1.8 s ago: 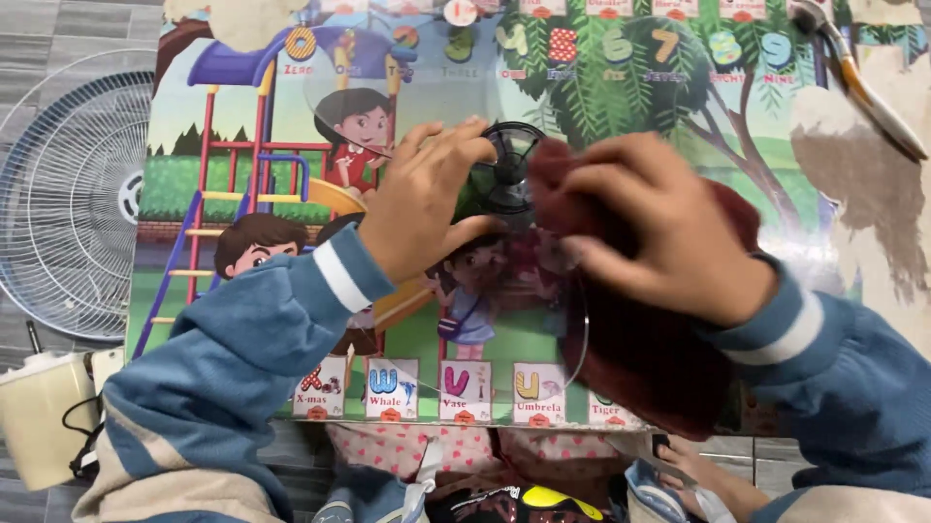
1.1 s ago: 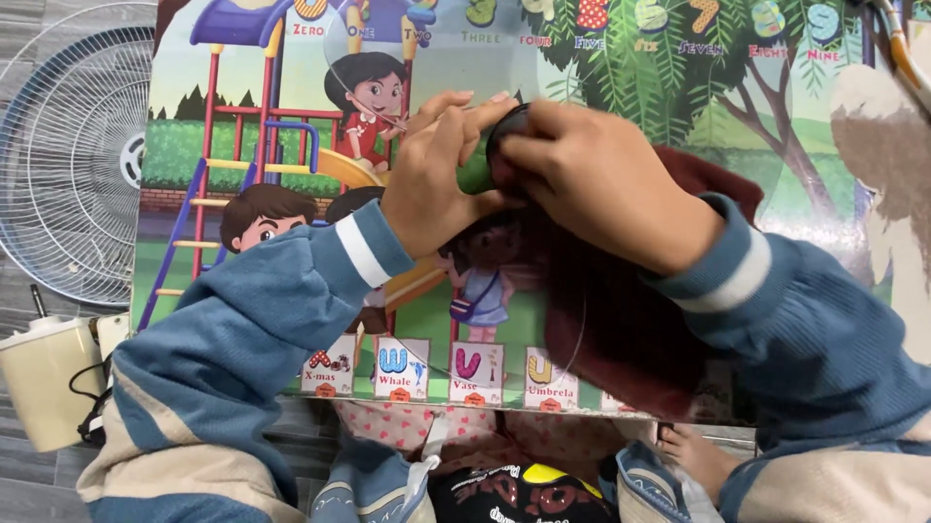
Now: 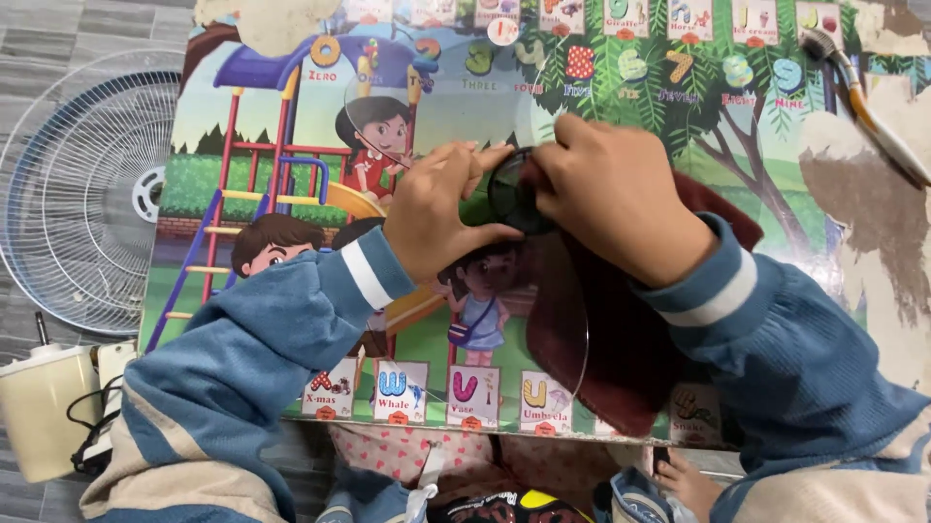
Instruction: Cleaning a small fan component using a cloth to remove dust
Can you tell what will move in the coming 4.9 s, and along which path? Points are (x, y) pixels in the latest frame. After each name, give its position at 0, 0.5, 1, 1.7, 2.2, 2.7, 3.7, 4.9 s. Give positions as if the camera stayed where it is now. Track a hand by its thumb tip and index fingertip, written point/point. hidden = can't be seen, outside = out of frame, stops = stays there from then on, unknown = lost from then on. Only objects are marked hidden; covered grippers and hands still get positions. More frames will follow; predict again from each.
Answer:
clear fan blade with black hub: (521, 189) (529, 198) (529, 198) (532, 201) (532, 205) (535, 208) stops
maroon cloth: (618, 312) (623, 322) (619, 328) (615, 331) (608, 327) (625, 334) (613, 343) (664, 371)
left hand: (518, 231)/(500, 149) (526, 243)/(510, 157) (529, 237)/(474, 211) (527, 233)/(475, 209) (530, 242)/(477, 219) (529, 244)/(477, 221) (529, 240)/(478, 224) (492, 195)/(528, 187)
right hand: (543, 189)/(556, 174) (544, 225)/(548, 215) (527, 235)/(528, 202) (528, 242)/(534, 212) (532, 220)/(535, 193) (549, 216)/(563, 195) (535, 248)/(537, 217) (690, 306)/(628, 269)

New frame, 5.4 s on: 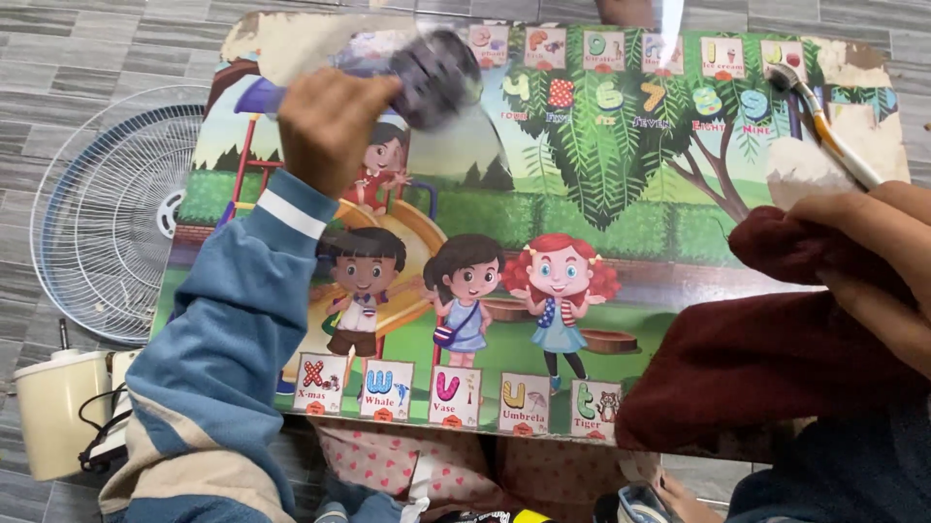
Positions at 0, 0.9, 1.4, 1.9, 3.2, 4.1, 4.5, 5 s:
clear fan blade with black hub: (433, 80) (530, 204) (517, 209) (506, 219) (507, 217) (513, 220) (509, 218) (517, 222)
maroon cloth: (756, 341) (791, 354) (743, 264) (657, 334) (642, 343) (629, 348) (655, 320) (662, 335)
left hand: (388, 90)/(394, 86) (478, 219)/(484, 212) (468, 232)/(464, 227) (476, 258)/(526, 239) (503, 260)/(500, 209) (506, 264)/(505, 216) (512, 259)/(506, 214) (512, 264)/(513, 219)
right hand: (836, 282)/(801, 217) (886, 284)/(880, 232) (779, 159)/(788, 70) (584, 245)/(544, 181) (537, 267)/(538, 179) (536, 267)/(534, 189) (551, 253)/(566, 169) (560, 259)/(568, 179)

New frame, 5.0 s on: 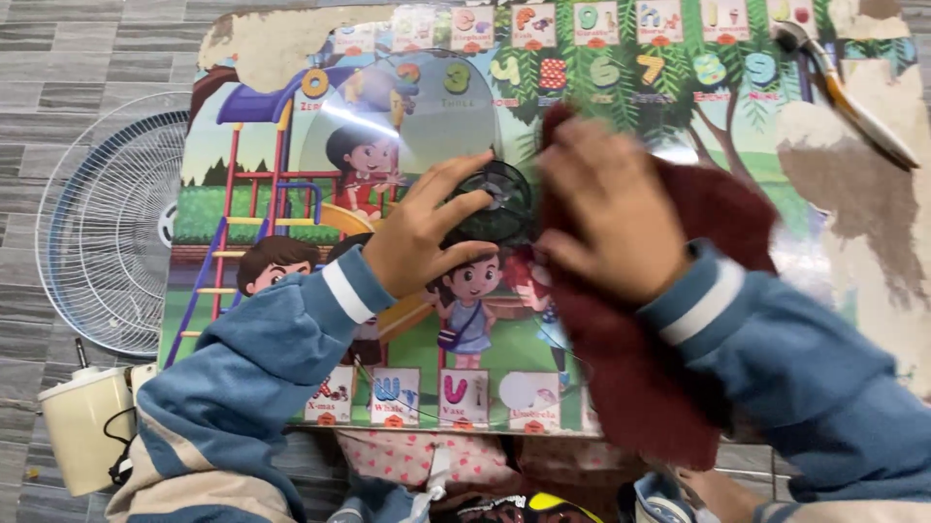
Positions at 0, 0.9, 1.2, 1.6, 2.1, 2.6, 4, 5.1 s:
maroon cloth: (655, 312) (622, 321) (649, 264) (642, 254) (634, 274) (639, 214) (684, 356) (780, 350)
right hand: (545, 240)/(546, 154) (509, 263)/(503, 179) (574, 153)/(588, 87) (562, 144)/(569, 75) (517, 195)/(515, 150) (550, 100)/(547, 92) (587, 310)/(557, 272) (729, 218)/(711, 188)

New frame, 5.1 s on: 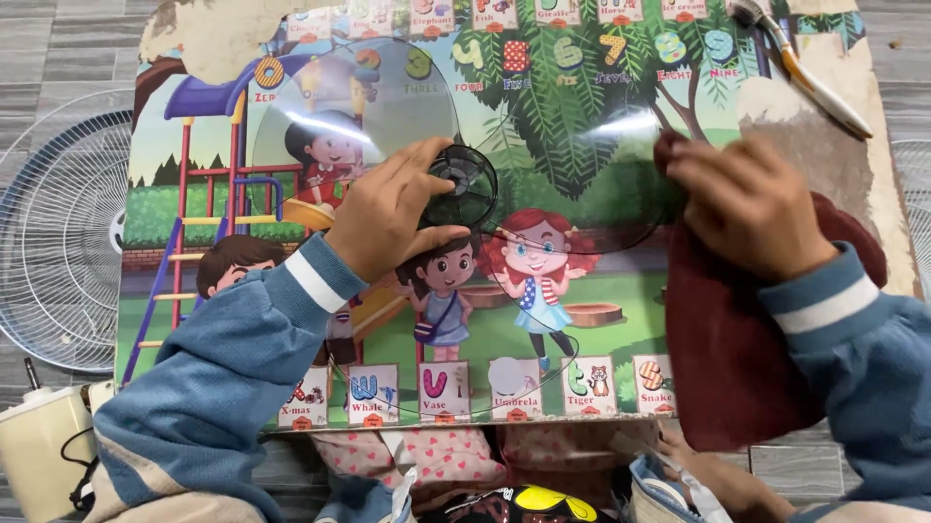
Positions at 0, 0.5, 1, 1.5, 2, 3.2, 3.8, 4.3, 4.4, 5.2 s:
maroon cloth: (742, 320) (624, 277) (621, 292) (643, 307) (638, 301) (612, 198) (590, 218) (636, 254) (627, 253) (626, 284)
right hand: (690, 196)/(672, 168) (550, 149)/(509, 94) (534, 213)/(488, 153) (555, 215)/(507, 191) (535, 219)/(492, 175) (559, 40)/(560, 33) (508, 85)/(490, 64) (544, 125)/(537, 71) (520, 130)/(525, 67) (498, 206)/(474, 138)

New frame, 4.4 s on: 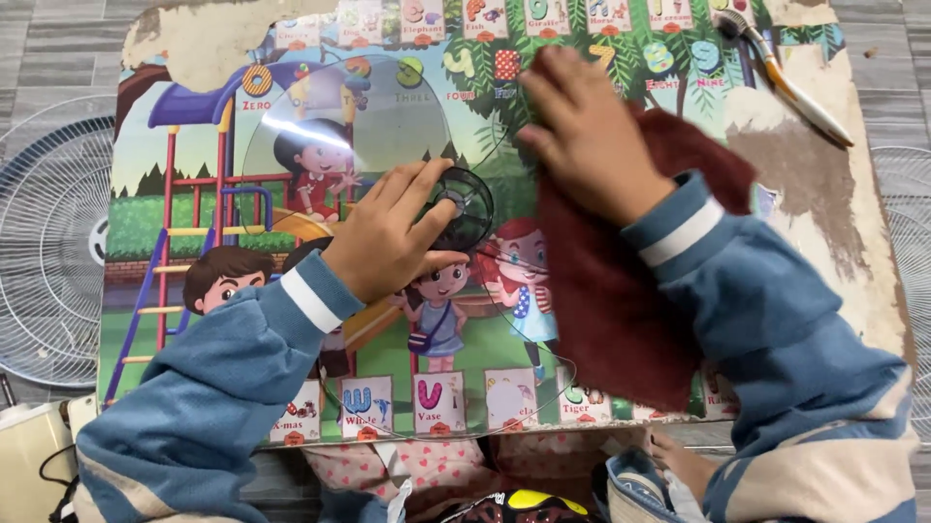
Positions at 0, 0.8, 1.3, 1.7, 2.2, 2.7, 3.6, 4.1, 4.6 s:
maroon cloth: (626, 261) (628, 294) (652, 320) (678, 315) (693, 327) (649, 324) (671, 319) (722, 322) (678, 309)
right hand: (518, 140)/(522, 77) (497, 217)/(474, 149) (531, 247)/(521, 171) (586, 259)/(556, 202) (616, 276)/(615, 287) (548, 265)/(523, 212) (573, 269)/(533, 249) (665, 242)/(631, 211) (583, 192)/(568, 121)

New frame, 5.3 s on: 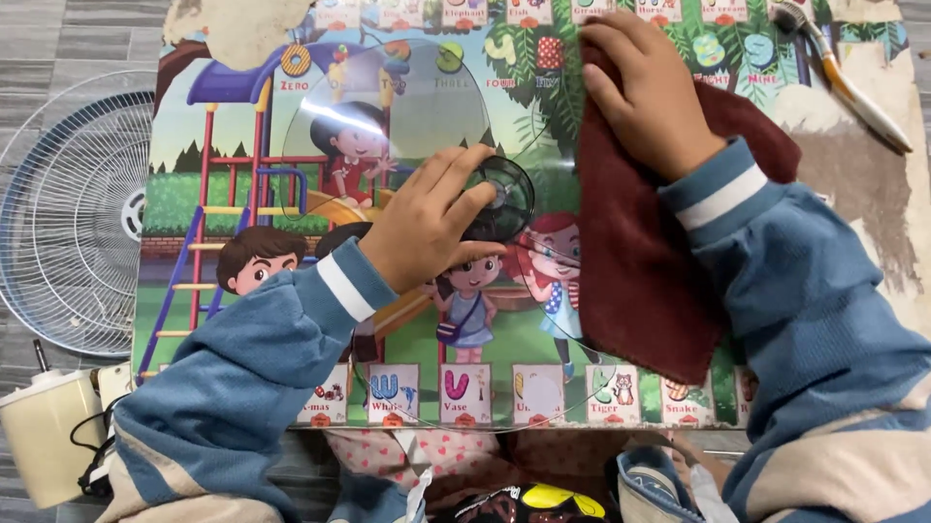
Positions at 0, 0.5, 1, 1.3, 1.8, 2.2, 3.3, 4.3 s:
clear fan blade with black hub: (495, 198) (497, 199) (508, 93) (465, 76) (439, 144) (481, 193) (475, 199) (483, 199)
maroon cloth: (655, 240) (692, 258) (686, 240) (679, 294) (686, 352) (716, 274) (668, 320) (675, 320)
left hand: (502, 245)/(488, 192) (499, 250)/(491, 193) (467, 195)/(477, 136) (468, 176)/(450, 101) (472, 177)/(453, 119) (490, 234)/(500, 175) (482, 246)/(491, 184) (493, 244)/(501, 183)
right hand: (584, 82)/(579, 42) (638, 118)/(657, 35) (721, 66)/(718, 45) (683, 197)/(670, 183) (616, 370)/(596, 373) (694, 135)/(677, 90) (534, 228)/(502, 174) (579, 213)/(541, 192)

